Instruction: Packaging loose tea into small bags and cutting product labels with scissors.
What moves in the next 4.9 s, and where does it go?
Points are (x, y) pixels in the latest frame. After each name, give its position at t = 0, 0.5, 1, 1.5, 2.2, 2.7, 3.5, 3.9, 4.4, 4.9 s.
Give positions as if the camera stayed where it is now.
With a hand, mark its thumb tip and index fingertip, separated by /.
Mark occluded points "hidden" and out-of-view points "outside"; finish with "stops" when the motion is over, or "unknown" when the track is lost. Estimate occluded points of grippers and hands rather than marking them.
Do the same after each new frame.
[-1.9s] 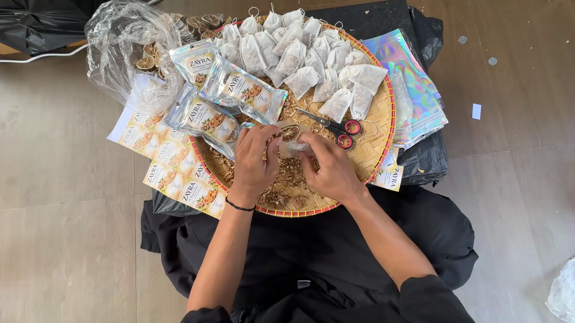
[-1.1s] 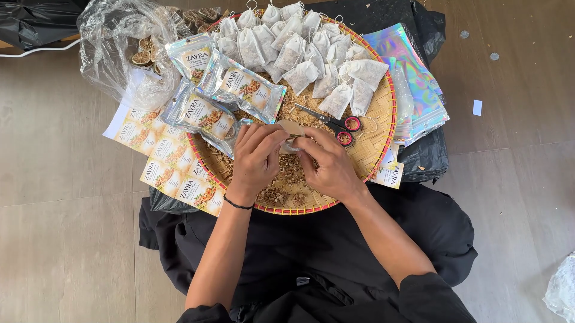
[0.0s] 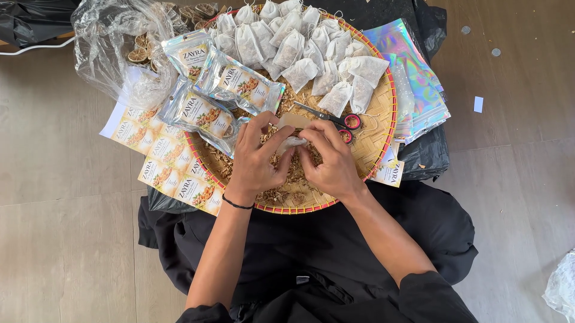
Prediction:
small clear plastic sachet with a tea bag: (292, 135) (294, 137) (296, 137) (296, 137) (297, 139) (298, 137) (303, 139) (303, 143) (300, 145) (301, 149)
left hand: (291, 144)/(292, 131) (295, 147)/(298, 133) (296, 146)/(300, 134) (297, 147)/(296, 136) (294, 146)/(297, 133) (293, 145)/(295, 138) (293, 146)/(300, 141) (294, 149)/(299, 147) (293, 147)/(305, 142) (293, 147)/(298, 148)
right hand: (300, 144)/(299, 140) (304, 143)/(304, 147) (305, 142)/(304, 143) (302, 144)/(308, 141) (298, 150)/(299, 145) (298, 146)/(299, 137) (305, 145)/(299, 139) (311, 149)/(304, 148) (308, 146)/(303, 149) (310, 144)/(312, 143)

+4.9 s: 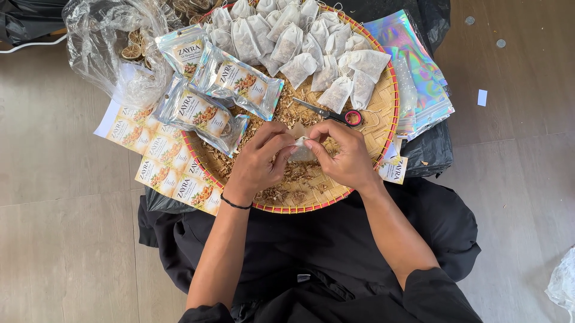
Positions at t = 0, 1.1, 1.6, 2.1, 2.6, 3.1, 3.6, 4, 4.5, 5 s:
left hand: (291, 143)/(296, 145) (294, 144)/(293, 149) (290, 141)/(292, 148) (290, 137)/(295, 144) (290, 143)/(291, 133) (292, 143)/(294, 124) (284, 146)/(293, 145) (280, 146)/(300, 135) (277, 145)/(300, 134) (271, 146)/(301, 143)
right hand: (309, 140)/(311, 139) (304, 143)/(300, 143) (305, 143)/(307, 148) (307, 140)/(297, 137) (308, 140)/(302, 145) (310, 140)/(305, 144) (310, 137)/(303, 141) (309, 137)/(309, 119) (312, 135)/(306, 131) (315, 134)/(306, 139)

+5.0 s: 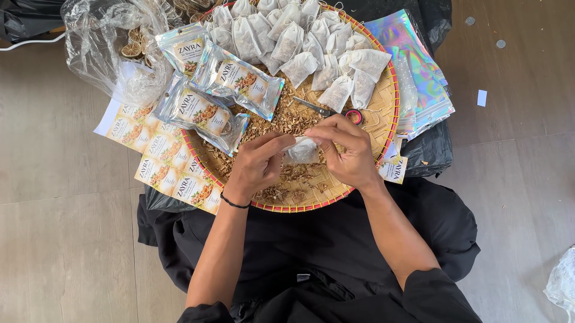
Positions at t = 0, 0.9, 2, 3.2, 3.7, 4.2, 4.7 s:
small clear plastic sachet with a tea bag: (301, 150) (296, 151) (301, 144) (306, 139) (302, 143) (301, 147) (304, 151)
left hand: (270, 145)/(301, 142) (271, 142)/(287, 148) (281, 142)/(291, 141) (288, 144)/(293, 124) (293, 150)/(295, 130) (287, 141)/(288, 146) (287, 141)/(291, 146)
right hand: (315, 133)/(306, 138) (318, 138)/(305, 149) (314, 142)/(308, 135) (319, 132)/(315, 132) (313, 138)/(308, 139) (311, 148)/(307, 144) (312, 157)/(316, 156)

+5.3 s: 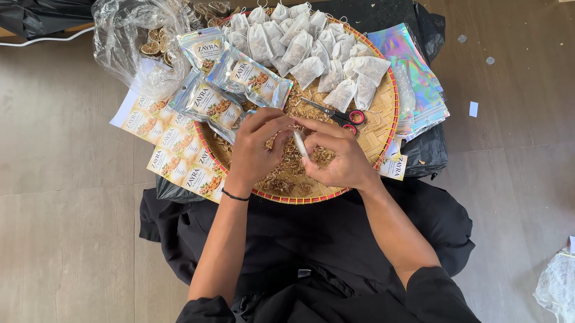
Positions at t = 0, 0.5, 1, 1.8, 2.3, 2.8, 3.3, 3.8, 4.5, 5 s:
small clear plastic sachet with a tea bag: (301, 145) (257, 154) (243, 159) (247, 152) stops
left hand: (289, 125)/(296, 122) (247, 133)/(233, 114) (208, 122)/(224, 111) (204, 124)/(223, 117) (321, 173)/(314, 152) (315, 169)/(309, 150) (322, 175)/(315, 153) (319, 176)/(313, 152) (321, 178)/(315, 153) (319, 177)/(317, 148)
right hand: (307, 159)/(312, 157) (262, 170)/(267, 167) (245, 168)/(248, 161) (277, 163)/(268, 152) (336, 132)/(334, 127) (341, 130)/(339, 124) (414, 102)/(416, 96) (409, 100)/(419, 85) (412, 99)/(417, 92) (433, 93)/(440, 92)

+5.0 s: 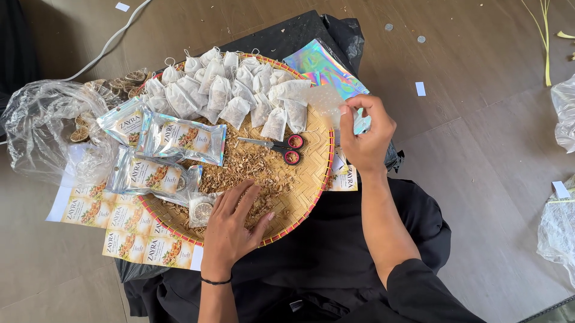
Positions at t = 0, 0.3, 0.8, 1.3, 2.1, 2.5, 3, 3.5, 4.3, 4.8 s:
small clear plastic sachet: (323, 100) (259, 175) (253, 190) (243, 181) (241, 188) (237, 210) (239, 204) (242, 200) (234, 202) (237, 202)
left hand: (271, 214)/(260, 188) (268, 207)/(244, 179) (249, 200)/(245, 208) (237, 196)/(236, 207) (249, 206)/(239, 185) (234, 212)/(238, 177) (224, 219)/(243, 182) (228, 208)/(242, 182) (232, 211)/(237, 187) (234, 211)/(237, 184)
right hand: (345, 108)/(350, 107) (274, 162)/(256, 164) (253, 182)/(241, 174) (252, 176)/(242, 174) (251, 189)/(242, 195) (246, 203)/(242, 212) (247, 207)/(246, 212) (246, 211)/(249, 212) (253, 205)/(235, 208) (274, 127)/(268, 112)

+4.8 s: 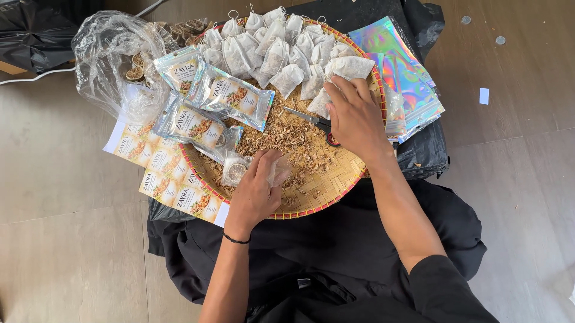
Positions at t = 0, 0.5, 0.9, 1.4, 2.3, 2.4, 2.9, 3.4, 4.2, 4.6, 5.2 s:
small clear plastic sachet: (279, 170) (280, 170) (277, 170) (276, 170) (276, 171) (276, 170) (274, 168) (281, 159) (284, 149) (283, 151) (288, 139)
white filled tea bag: (319, 104) (322, 105) (330, 106) (286, 166) (274, 173) (274, 172) (269, 172) (279, 169) (282, 158) (281, 160) (286, 148)
left hand: (273, 179)/(282, 153) (273, 177)/(281, 148) (271, 178)/(279, 143) (271, 180)/(278, 144) (273, 176)/(279, 144) (272, 177)/(280, 147) (274, 172)/(277, 148) (295, 187)/(272, 134) (143, 85)/(149, 82) (146, 77)/(148, 81) (170, 75)/(172, 76)
right hand: (329, 103)/(325, 86) (333, 114)/(332, 94) (338, 108)/(335, 104) (303, 156)/(293, 168) (286, 178)/(277, 170) (284, 180)/(273, 172) (290, 170)/(272, 166) (293, 161)/(292, 162) (298, 156)/(294, 151) (297, 157)/(293, 153) (299, 141)/(296, 140)

